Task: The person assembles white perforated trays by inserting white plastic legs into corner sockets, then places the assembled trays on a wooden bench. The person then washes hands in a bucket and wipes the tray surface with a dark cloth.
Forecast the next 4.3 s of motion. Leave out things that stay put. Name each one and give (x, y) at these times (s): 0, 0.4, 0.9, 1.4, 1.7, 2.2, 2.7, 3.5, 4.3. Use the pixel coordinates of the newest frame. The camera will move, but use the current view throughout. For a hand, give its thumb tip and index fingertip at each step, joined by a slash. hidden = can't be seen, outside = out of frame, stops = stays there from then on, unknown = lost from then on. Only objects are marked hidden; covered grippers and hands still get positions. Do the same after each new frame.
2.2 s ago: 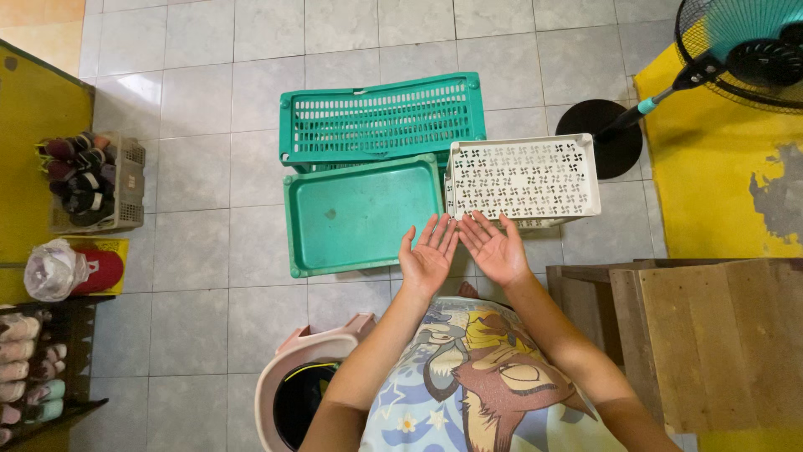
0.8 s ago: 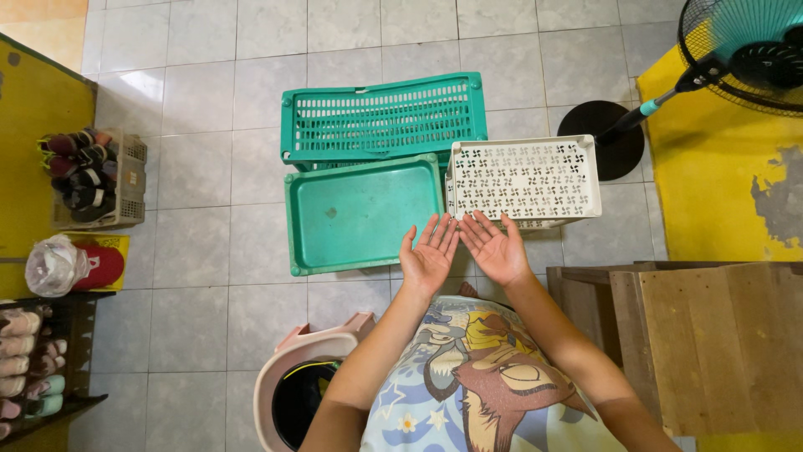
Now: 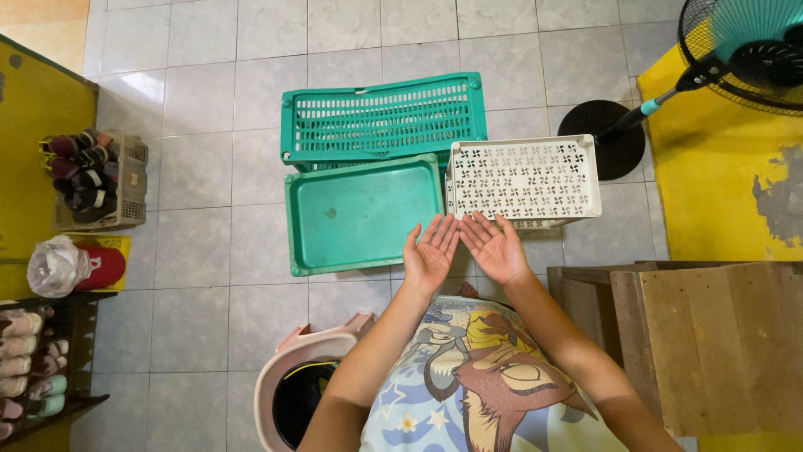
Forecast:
white perforated tray: (524, 180) (524, 180) (515, 160) (525, 166) (527, 165) (530, 161) (528, 160) (550, 163) (547, 167)
left hand: (419, 225)/(441, 215) (444, 223)/(443, 217) (448, 214)/(445, 202) (460, 220)/(457, 217) (459, 220)/(459, 217) (461, 219)/(462, 214) (460, 219)/(458, 213) (463, 194)/(473, 188) (463, 207)/(465, 190)
right hand: (499, 215)/(475, 214) (483, 217)/(477, 216) (452, 207)/(451, 207) (468, 221)/(467, 216) (471, 213)/(469, 215) (469, 210)/(475, 214) (471, 215)/(478, 215) (498, 207)/(514, 188) (469, 206)/(464, 190)

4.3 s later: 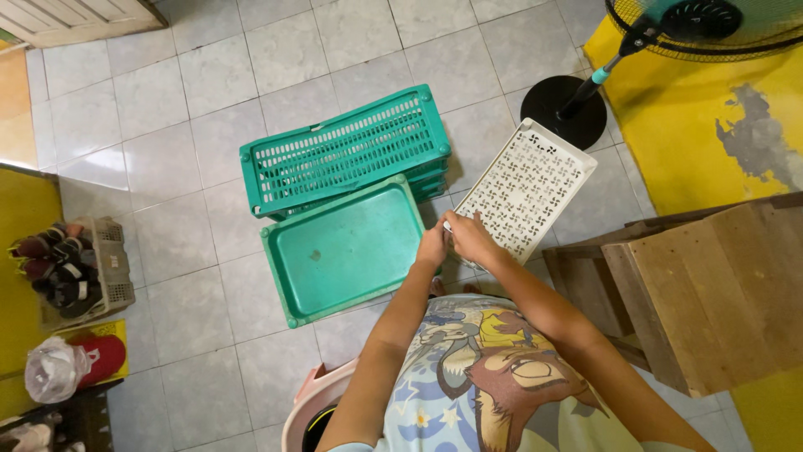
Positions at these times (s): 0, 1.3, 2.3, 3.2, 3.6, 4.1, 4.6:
white perforated tray: (524, 192) (528, 202) (538, 211) (534, 200) (527, 203) (513, 201) (518, 197)
left hand: (450, 232)/(447, 214) (449, 230)/(460, 240) (443, 215)/(463, 222) (447, 204)/(461, 215) (445, 223)/(457, 228) (456, 227)/(460, 223) (522, 268)/(530, 269)
right hand: (455, 235)/(447, 220) (454, 241)/(454, 226) (454, 237)/(455, 219) (551, 228)/(545, 226) (532, 240)/(518, 255) (580, 228)/(581, 231) (540, 258)/(532, 261)

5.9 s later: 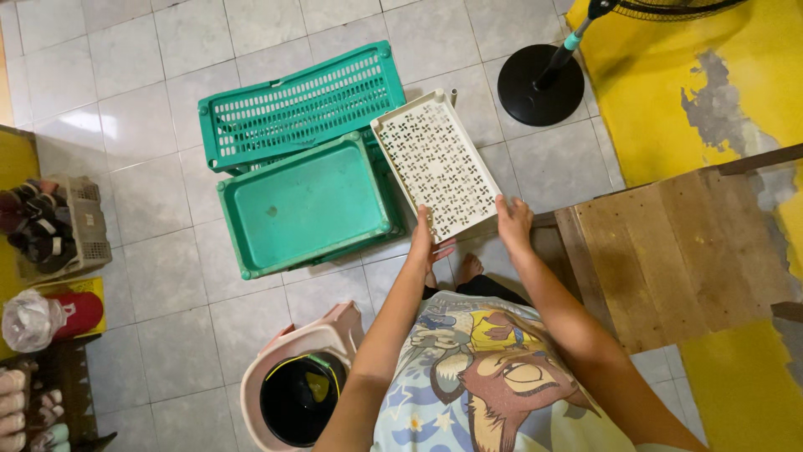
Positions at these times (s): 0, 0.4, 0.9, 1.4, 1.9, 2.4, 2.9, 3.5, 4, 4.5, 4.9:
white perforated tray: (437, 167) (431, 170) (427, 170) (408, 175) (458, 174) (625, 243) (669, 264) (684, 269) (700, 285) (697, 280) (699, 275)
white perforated tiered rack: hidden hidden hidden (461, 176) (483, 189) (508, 203) stops
left hand: (423, 208)/(439, 218) (385, 237)/(403, 234) (461, 221)/(462, 238) (457, 241)/(467, 251) (408, 219)/(429, 222) (618, 264)/(606, 258) (675, 264)/(663, 257) (662, 264)/(651, 254) (675, 289)/(690, 277) (665, 291)/(685, 288) (666, 297)/(690, 295)
right hand: (496, 195)/(503, 203) (469, 222)/(471, 225) (456, 229)/(454, 234) (451, 236)/(445, 242) (521, 246)/(513, 240) (679, 314)/(677, 323) (700, 328)/(687, 324) (691, 316)/(685, 311) (758, 355)/(769, 353) (678, 318)/(673, 318) (734, 340)/(725, 341)

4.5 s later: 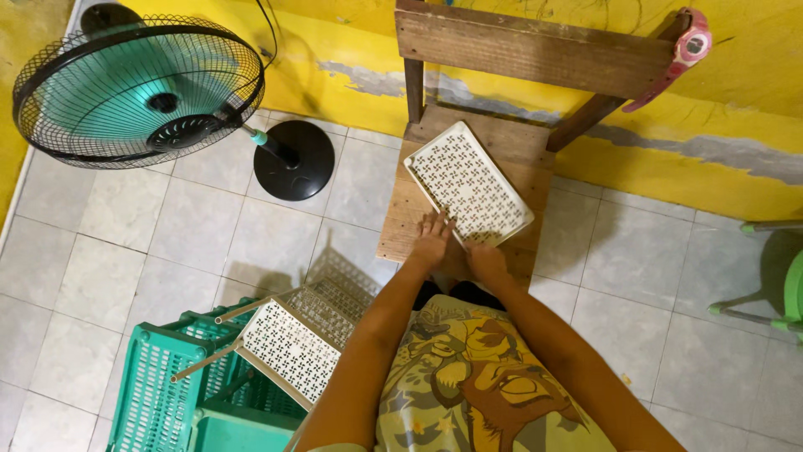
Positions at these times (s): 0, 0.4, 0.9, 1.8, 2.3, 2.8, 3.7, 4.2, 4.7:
white perforated tray: (467, 186) (462, 185) (449, 175) stops
white perforated tiered rack: (291, 352) (291, 352) (291, 352) (254, 366) (264, 363) (263, 359) (263, 339) stops
white plastic tube leg: hidden hidden hidden (327, 350) (338, 335) (343, 330) (400, 207) (419, 198) (440, 174)
left hand: (444, 241)/(452, 220) (447, 246)/(458, 223) (394, 271)/(390, 263) (326, 385)/(310, 372) (349, 369)/(327, 352) (356, 373)/(327, 353) (406, 246)/(406, 229) (431, 216)/(429, 204) (354, 306)/(360, 297)
right hand: (467, 249)/(468, 250) (504, 224)/(506, 225) (401, 257)/(396, 250) (312, 373)/(308, 369) (320, 356)/(312, 353) (311, 359)/(316, 349) (405, 239)/(400, 231) (433, 208)/(425, 201) (359, 288)/(353, 284)

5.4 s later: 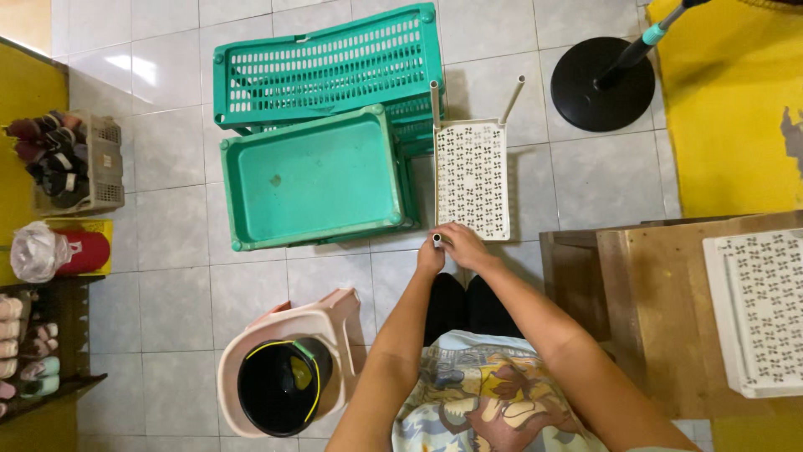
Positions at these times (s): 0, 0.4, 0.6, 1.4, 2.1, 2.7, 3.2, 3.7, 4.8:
white perforated tiered rack: (472, 180) (473, 184) (477, 191) (478, 190) (499, 189) (543, 192) (543, 192) (543, 192) (513, 210)
white plastic tube leg: (437, 240) (446, 245) (450, 258) (444, 253) (491, 200) (726, 281) (745, 290) (800, 306) (800, 306)
white plastic tube leg: (512, 100) (512, 100) (512, 100) (512, 100) (512, 100) (512, 100) (512, 100) hidden (605, 213)
left hand: (443, 242)/(437, 224) (443, 247)/(447, 237) (447, 254)/(451, 240) (444, 255)/(444, 238) (476, 235)/(478, 227) (735, 301)/(744, 304) outside (648, 266)/(648, 263) (479, 255)/(455, 254)
right hand: (445, 244)/(436, 230) (444, 246)/(440, 240) (448, 256)/(445, 248) (449, 253)/(442, 246) (500, 229)/(510, 222) (757, 326)/(774, 313) outside (678, 280)/(677, 269) (571, 221)/(600, 215)

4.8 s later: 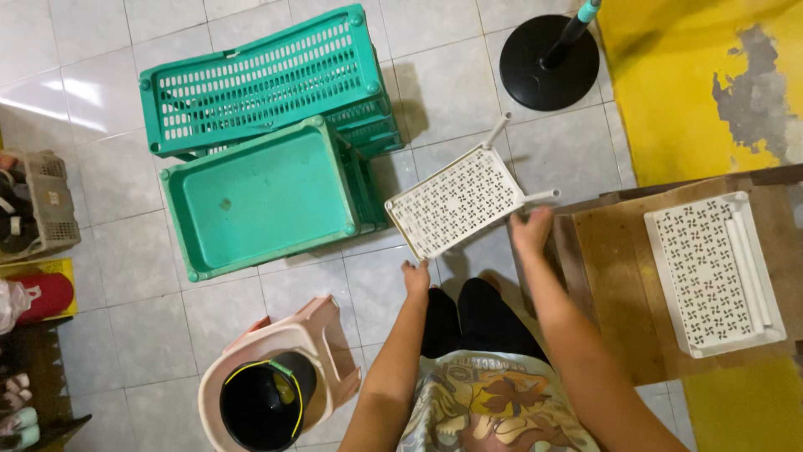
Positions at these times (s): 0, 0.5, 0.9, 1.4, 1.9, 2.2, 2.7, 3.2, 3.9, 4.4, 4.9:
white perforated tiered rack: (454, 202) (450, 202) (445, 192) (454, 195) (460, 193) (469, 187) stops
white plastic tube leg: (540, 196) (481, 266) (437, 267) (433, 267) (432, 252) (477, 233) (688, 240) (724, 242) (738, 281) stops
white plastic tube leg: (497, 131) (497, 131) (497, 131) (497, 131) (497, 131) (497, 131) (497, 131) (497, 131) (504, 203) (509, 252) (525, 238)
left hand: (425, 254)/(402, 255) (436, 242)/(425, 230) (438, 258)/(427, 245) (431, 257)/(423, 242) (431, 252)/(425, 241) (434, 247)/(433, 236) (715, 276)/(710, 265) (784, 277)/(770, 265) (558, 278)/(554, 274) (502, 271)/(496, 249) (500, 288)/(495, 247)
right hand: (512, 207)/(540, 198) (480, 271)/(477, 258) (442, 264)/(431, 260) (439, 267)/(424, 260) (420, 257)/(428, 249) (456, 253)/(464, 239) (725, 292)/(746, 266) (771, 282)/(778, 266) (588, 264)/(586, 255) (506, 261)/(503, 245) (504, 241)/(515, 242)

